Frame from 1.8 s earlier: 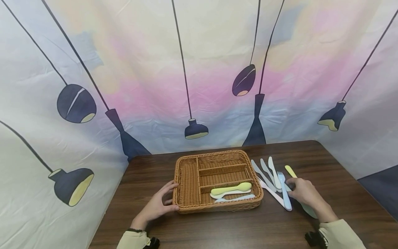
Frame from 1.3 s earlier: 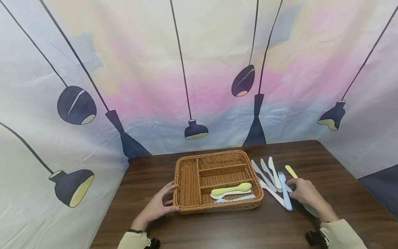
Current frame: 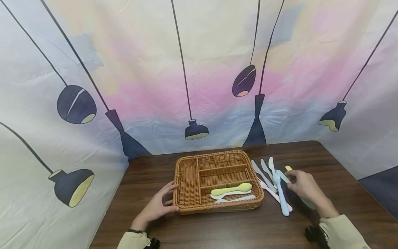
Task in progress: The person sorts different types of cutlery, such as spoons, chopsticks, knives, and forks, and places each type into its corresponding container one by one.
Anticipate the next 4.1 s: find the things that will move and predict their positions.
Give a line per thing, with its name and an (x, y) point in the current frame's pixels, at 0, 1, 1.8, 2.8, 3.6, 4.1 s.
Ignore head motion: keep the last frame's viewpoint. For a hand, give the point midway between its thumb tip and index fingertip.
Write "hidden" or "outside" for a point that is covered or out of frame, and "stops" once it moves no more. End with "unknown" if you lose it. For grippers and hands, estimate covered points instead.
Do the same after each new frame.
pale green plastic spoon: (294, 187) (269, 170) (255, 169) (234, 179) (232, 199) (232, 199)
light blue plastic fork: (281, 194) (269, 203) stops
right hand: (284, 181) (261, 166) (245, 165) (222, 176) (218, 181) (220, 177)

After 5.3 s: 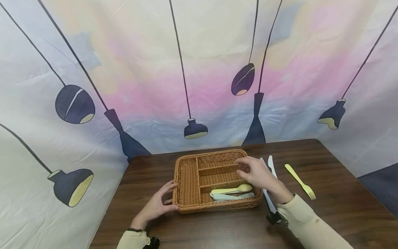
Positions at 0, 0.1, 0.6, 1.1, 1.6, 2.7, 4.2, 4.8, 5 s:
white plastic knife: (273, 170) (273, 170) (273, 170) (273, 170) (272, 172) (274, 171) (271, 163) (262, 157) (257, 155)
right hand: (231, 168) (233, 167) (247, 158) (259, 156) (263, 158) (270, 174) (268, 166) (259, 160) (255, 158)

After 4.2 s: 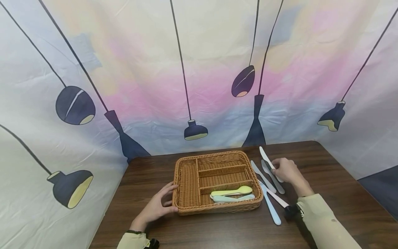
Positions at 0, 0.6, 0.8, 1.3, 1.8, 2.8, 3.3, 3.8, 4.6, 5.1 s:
white plastic knife: (271, 165) (263, 158) (258, 157) (246, 157) (235, 159) (225, 171) (225, 179) stops
right hand: (268, 168) (259, 161) (255, 159) (245, 160) (235, 162) (226, 172) (224, 171) (227, 169) (238, 165) (243, 165)

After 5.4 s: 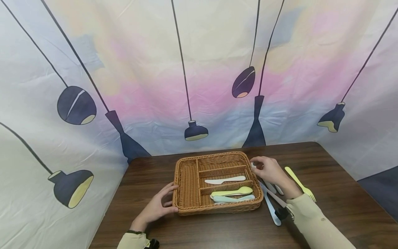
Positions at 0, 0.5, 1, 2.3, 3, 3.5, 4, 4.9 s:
pale blue-grey plastic knife: (267, 183) (267, 183) (263, 177) (265, 175) (263, 167) (260, 161) (253, 158) (236, 157)
right hand: (247, 165) (252, 170) (257, 175) (262, 176) (260, 169) (258, 163) (251, 159) (233, 159)

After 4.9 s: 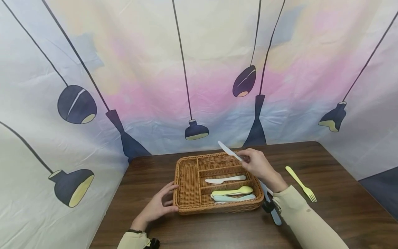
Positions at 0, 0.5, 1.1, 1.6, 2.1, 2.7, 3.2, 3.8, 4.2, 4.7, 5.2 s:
pale blue-grey plastic knife: (237, 157) (231, 161) (226, 174) (225, 182) stops
right hand: (234, 159) (228, 163) (226, 168) (226, 167) (228, 164) (233, 161) (239, 159) (246, 158) (250, 159) (257, 161) (262, 164)

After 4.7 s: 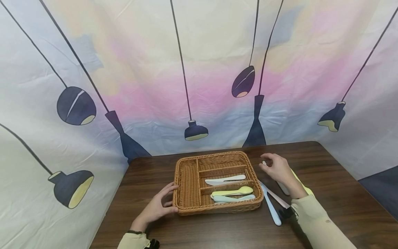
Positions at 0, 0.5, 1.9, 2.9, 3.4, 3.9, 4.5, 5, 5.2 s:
pale green plastic knife: (278, 182) (278, 182) (276, 178) (276, 178) (275, 179) (274, 176) (269, 169) (261, 165) (258, 163)
right hand: (257, 161) (261, 164) (267, 172) (269, 176) (271, 178) (270, 176) (264, 169) (256, 165) (254, 163)

